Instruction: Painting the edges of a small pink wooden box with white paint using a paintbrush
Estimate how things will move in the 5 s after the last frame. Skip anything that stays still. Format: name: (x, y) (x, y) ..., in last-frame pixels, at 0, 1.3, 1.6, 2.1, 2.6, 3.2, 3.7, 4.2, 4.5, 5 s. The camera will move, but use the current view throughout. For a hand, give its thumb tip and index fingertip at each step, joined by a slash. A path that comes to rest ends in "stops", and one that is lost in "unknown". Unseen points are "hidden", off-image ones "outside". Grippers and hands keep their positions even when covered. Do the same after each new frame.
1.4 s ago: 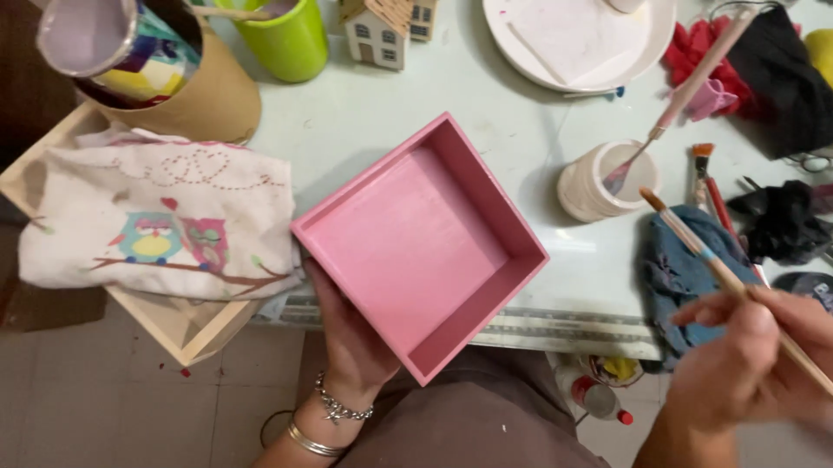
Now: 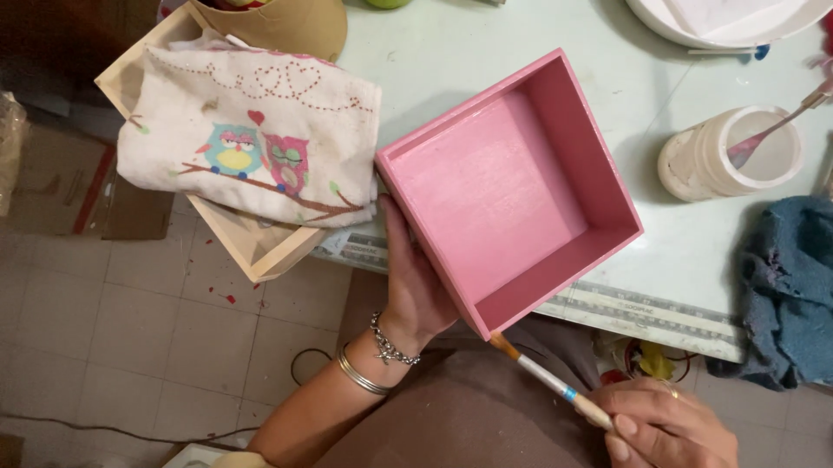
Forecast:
pink wooden box: (505, 195) (502, 195) (504, 192) (515, 195) (545, 185) (558, 191) (545, 202) (542, 200) (544, 202) (541, 191)
wooden paintbrush with blue band: (588, 409) (685, 371) (690, 382) (793, 379) (768, 338) (805, 341) (770, 344) (652, 358) (709, 346) (595, 366)
left hand: (382, 207)/(461, 180) (410, 228)/(452, 186) (428, 233)/(450, 190) (412, 206)/(456, 166) (413, 190)/(501, 154) (420, 205)/(494, 166) (408, 221)/(483, 181) (410, 218)/(488, 187) (411, 223)/(486, 184) (410, 208)/(498, 170)
right hand: (616, 430)/(620, 418) (681, 370)/(686, 360) (684, 378)/(692, 362) (786, 384)/outside (773, 369)/(800, 354) (798, 390)/(804, 362) (776, 389)/(824, 369) (676, 385)/(658, 368) (722, 405)/(733, 359) (642, 388)/(605, 364)

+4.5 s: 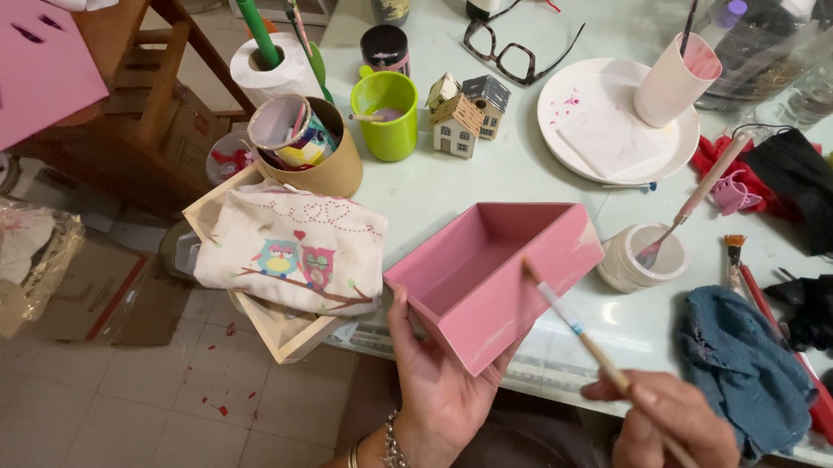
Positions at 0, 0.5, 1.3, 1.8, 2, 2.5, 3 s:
wooden paintbrush with blue band: (620, 381) (554, 418) (671, 336) (659, 351) (673, 333) (663, 363) (628, 392)
right hand: (637, 428)/(637, 389) (591, 432)/(564, 417) (680, 345)/(688, 340) (671, 360)/(670, 343) (682, 355)/(681, 338) (676, 384)/(670, 361) (656, 410)/(650, 392)

